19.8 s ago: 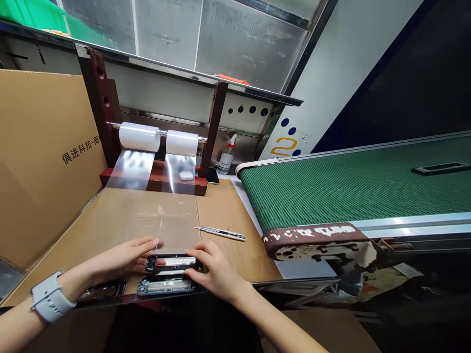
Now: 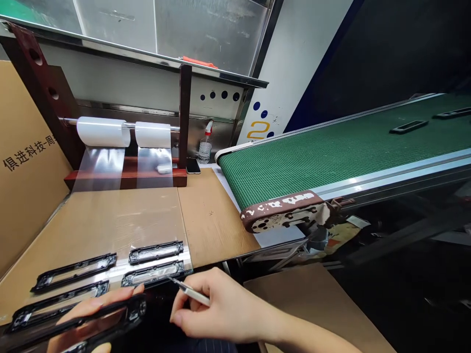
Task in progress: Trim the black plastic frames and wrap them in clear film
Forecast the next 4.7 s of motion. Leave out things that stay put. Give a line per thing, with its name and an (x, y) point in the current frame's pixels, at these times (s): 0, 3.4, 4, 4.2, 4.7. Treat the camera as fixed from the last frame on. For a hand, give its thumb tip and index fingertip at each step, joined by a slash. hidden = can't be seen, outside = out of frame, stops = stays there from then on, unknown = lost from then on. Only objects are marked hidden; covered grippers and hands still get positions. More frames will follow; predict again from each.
utility knife: (193, 292) (189, 306) (185, 303) (189, 301) (200, 274)
long black plastic frame: hidden hidden hidden (84, 326) (61, 311)
right hand: (174, 324)/(173, 325) (169, 336)/(169, 299) (171, 310)/(162, 308) (172, 309)/(162, 311) (185, 276)/(193, 274)

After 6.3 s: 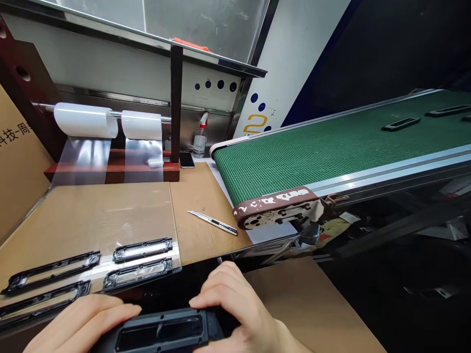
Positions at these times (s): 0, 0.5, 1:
long black plastic frame: (155, 333) (155, 338) (140, 318)
right hand: outside/(194, 306) outside/(191, 309) (173, 344)/(179, 327)

